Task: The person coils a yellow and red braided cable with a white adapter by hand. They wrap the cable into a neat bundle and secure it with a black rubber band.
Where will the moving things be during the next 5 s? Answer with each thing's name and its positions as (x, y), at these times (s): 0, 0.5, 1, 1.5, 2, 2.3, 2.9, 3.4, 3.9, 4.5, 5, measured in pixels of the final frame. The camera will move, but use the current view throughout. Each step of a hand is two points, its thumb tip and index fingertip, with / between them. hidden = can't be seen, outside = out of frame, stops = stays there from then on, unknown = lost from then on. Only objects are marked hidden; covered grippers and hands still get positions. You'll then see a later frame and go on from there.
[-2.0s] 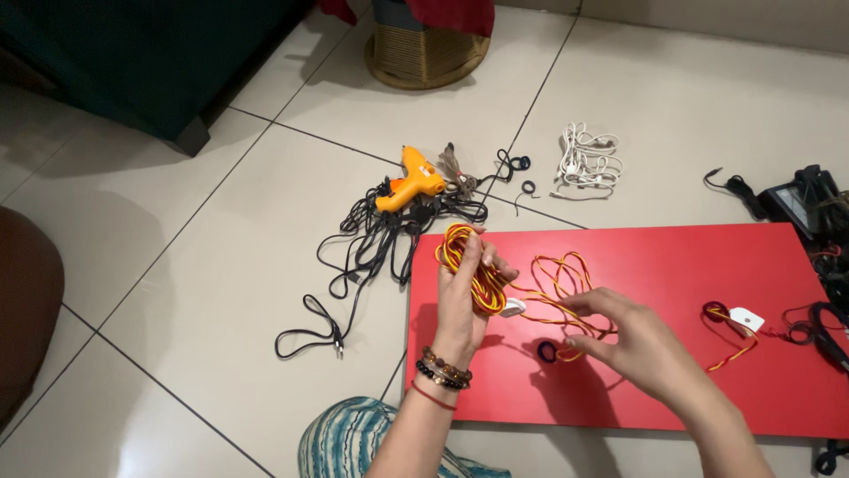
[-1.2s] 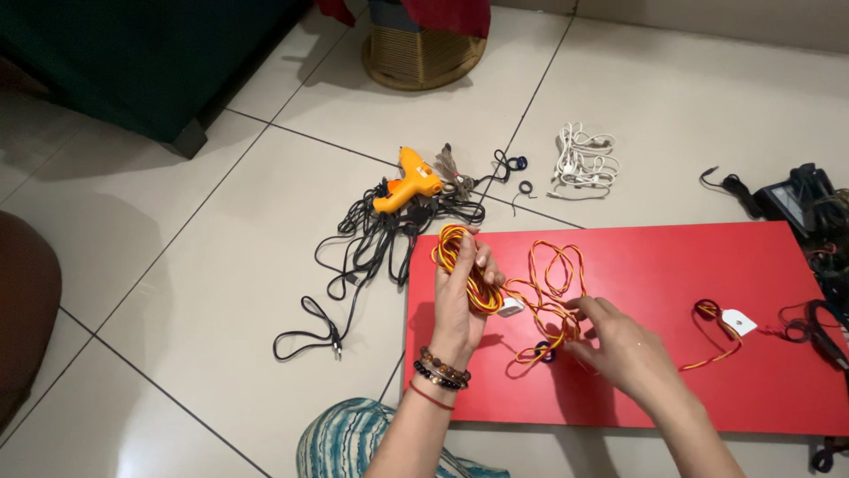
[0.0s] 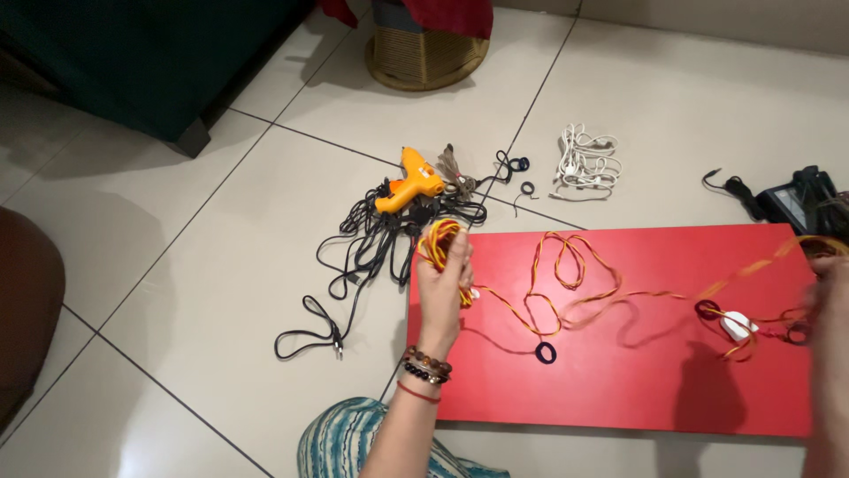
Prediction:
yellow and red braided cable with white adapter: (448, 259) (455, 262) (470, 266) (485, 274) (470, 266) (476, 263) (500, 264) (535, 271) (552, 290) (562, 297) (553, 292)
left hand: (461, 235)/(461, 244) (462, 236)/(472, 241) (483, 243)/(486, 241) (484, 245)/(499, 244) (463, 240)/(476, 249) (490, 246)/(469, 232) (526, 260)/(492, 233) (543, 280)/(536, 246) (582, 334)/(569, 260) (565, 327)/(580, 270) (541, 302)/(557, 254)
right hand: (827, 260)/(801, 269) (744, 279)/(743, 279) (629, 302)/(638, 299) (525, 326)/(524, 304) (523, 331)/(525, 309) (527, 334)/(525, 317) (524, 340)/(535, 332) (543, 325)/(546, 327) (555, 328)/(556, 321) (551, 330)/(584, 326) (569, 323)/(571, 308)

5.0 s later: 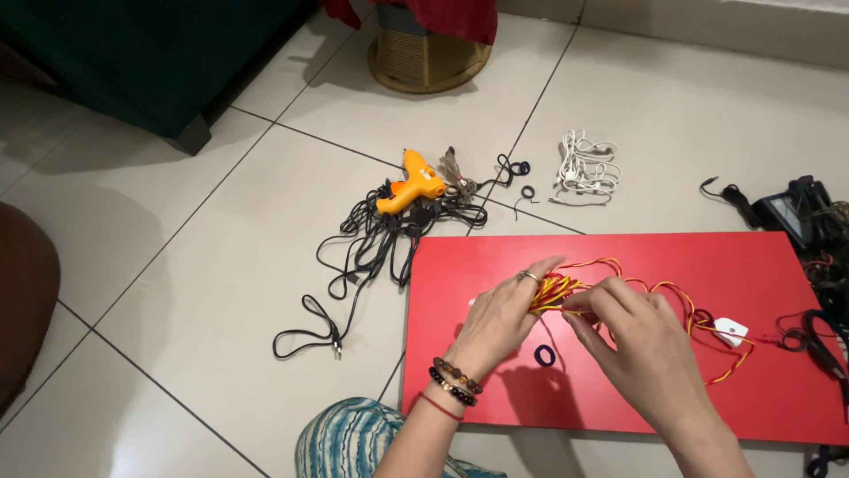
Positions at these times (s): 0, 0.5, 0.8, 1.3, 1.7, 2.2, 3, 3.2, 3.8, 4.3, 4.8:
yellow and red braided cable with white adapter: (553, 292) (561, 314) (550, 315) (525, 288) (512, 287) (493, 287) (477, 282) (471, 285) (501, 275) (529, 282) (563, 304)
left hand: (540, 303)/(557, 255) (565, 326)/(576, 295) (566, 330)/(572, 301) (549, 286)/(548, 283) (527, 267)/(531, 264) (503, 260)/(511, 274) (478, 258)/(479, 269) (471, 257)/(474, 269) (529, 276)/(496, 253) (550, 293)/(524, 255) (587, 332)/(564, 281)
right hand: (569, 323)/(571, 309) (590, 310)/(600, 298) (583, 310)/(585, 306) (558, 310)/(564, 296) (542, 320)/(546, 306) (527, 326)/(526, 327) (517, 348)/(527, 339) (516, 353)/(521, 335) (533, 356)/(539, 344) (544, 341)/(546, 333) (562, 332)/(582, 314)

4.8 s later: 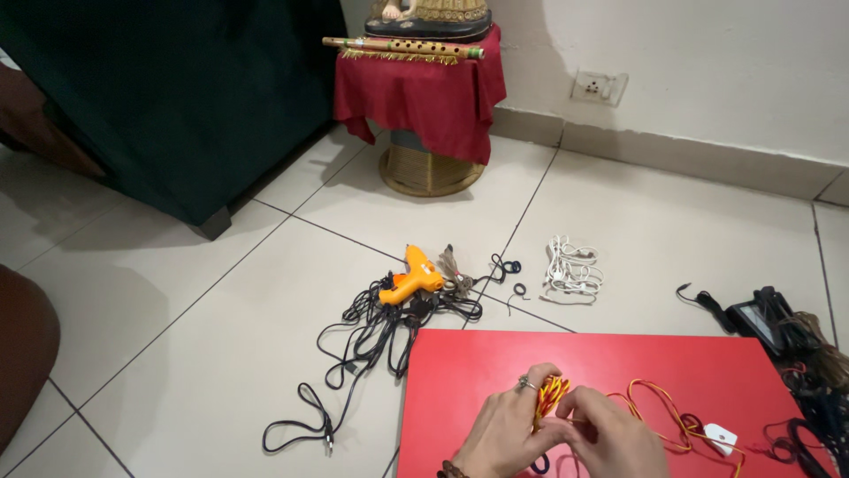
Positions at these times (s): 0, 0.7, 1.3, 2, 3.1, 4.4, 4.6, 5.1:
yellow and red braided cable with white adapter: (549, 397) (554, 414) (560, 410) (550, 406) (485, 378) (402, 356) (422, 352) (521, 380)
left hand: (574, 426)/(549, 373) (569, 426)/(568, 394) (578, 427)/(563, 374) (575, 417)/(564, 400) (480, 346)/(496, 344) (388, 325)/(403, 332) (431, 327)/(435, 333) (544, 380)/(520, 355)
right hand: (550, 426)/(568, 408) (571, 412)/(576, 406) (585, 400)/(587, 393) (577, 393)/(577, 397) (535, 417)/(539, 397) (544, 421)/(548, 410) (536, 436)/(535, 421) (542, 425)/(541, 415)

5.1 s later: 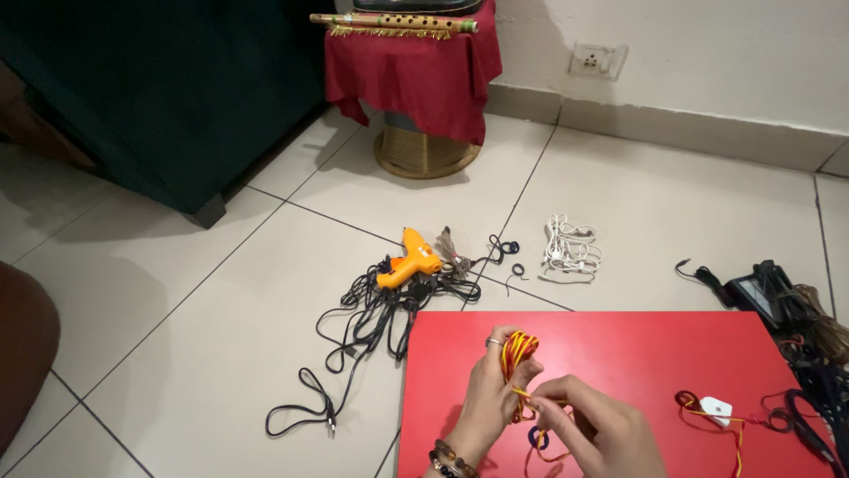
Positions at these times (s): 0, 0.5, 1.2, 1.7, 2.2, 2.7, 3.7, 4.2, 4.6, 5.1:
yellow and red braided cable with white adapter: (519, 361) (529, 381) (544, 381) (540, 374) (514, 358) (500, 354) (548, 382) (553, 384) (535, 373) (493, 352)
left hand: (542, 360)/(518, 337) (493, 346)/(541, 354) (584, 444)/(559, 357) (573, 415)/(543, 350) (561, 392)/(524, 338) (524, 343)/(505, 331) (584, 422)/(564, 350) (582, 405)/(572, 388) (566, 381)/(556, 359) (510, 331)/(516, 337)
right hand: (540, 405)/(539, 395) (552, 389)/(546, 389) (578, 376)/(565, 372) (560, 398)/(547, 391) (619, 373)/(602, 379) (556, 414)/(545, 429) (581, 370)/(565, 371) (590, 369)/(585, 362) (577, 367)/(574, 365) (536, 385)/(531, 380)

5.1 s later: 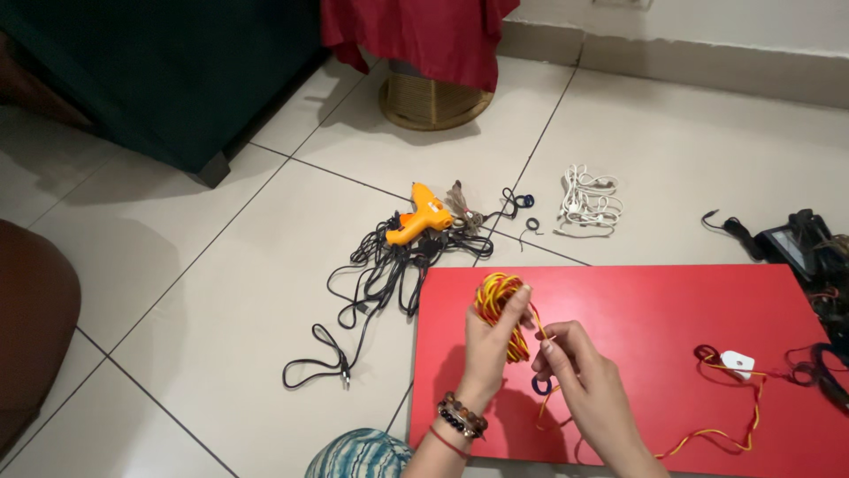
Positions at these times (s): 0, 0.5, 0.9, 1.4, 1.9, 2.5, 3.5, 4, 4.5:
yellow and red braided cable with white adapter: (504, 312) (480, 307) (487, 306) (503, 310) (493, 300) (560, 346) (540, 342) (506, 320) (495, 318)
left hand: (522, 290)/(529, 296) (467, 270)/(479, 282) (480, 275)/(488, 291) (521, 292)/(510, 294) (523, 295)/(490, 266) (569, 329)/(579, 296) (564, 328)/(569, 326) (493, 281)/(519, 295) (461, 274)/(491, 276)
right hand: (548, 345)/(544, 340) (534, 358)/(534, 365) (539, 357)/(544, 364) (519, 370)/(530, 368) (545, 372)/(563, 385) (582, 342)/(563, 348) (591, 328)/(593, 326) (552, 340)/(555, 346) (539, 356)/(542, 367)

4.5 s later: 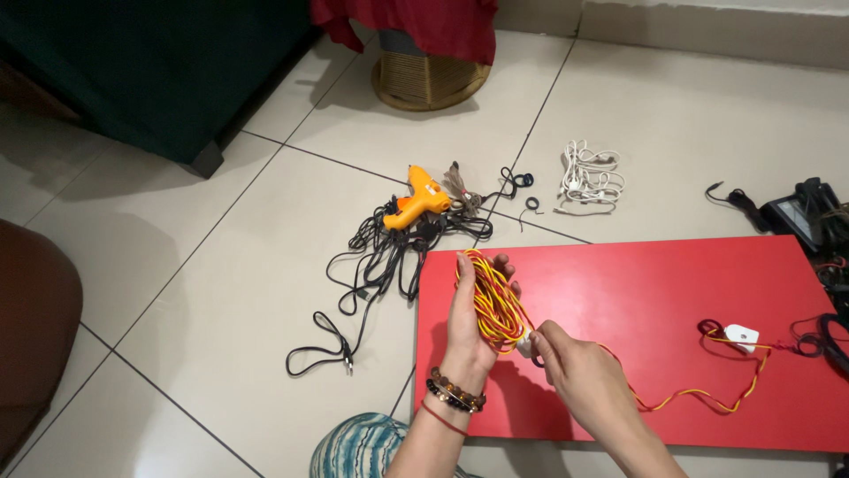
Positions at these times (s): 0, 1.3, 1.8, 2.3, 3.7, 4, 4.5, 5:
yellow and red braided cable with white adapter: (494, 301) (466, 287) (549, 325) (552, 336) (518, 314) (514, 314) (491, 305) (437, 295)
left hand: (457, 258)/(488, 259) (470, 256)/(465, 256) (541, 301)/(564, 297) (595, 360)/(575, 327) (524, 276)/(535, 278) (524, 275)/(526, 271) (475, 259)/(481, 281) (414, 253)/(420, 269)
right hand: (538, 338)/(543, 349) (521, 405)/(531, 399) (553, 350)/(564, 340) (569, 347)/(591, 320) (554, 333)/(557, 329) (553, 335)/(559, 331) (544, 358)/(554, 363) (604, 365)/(608, 368)

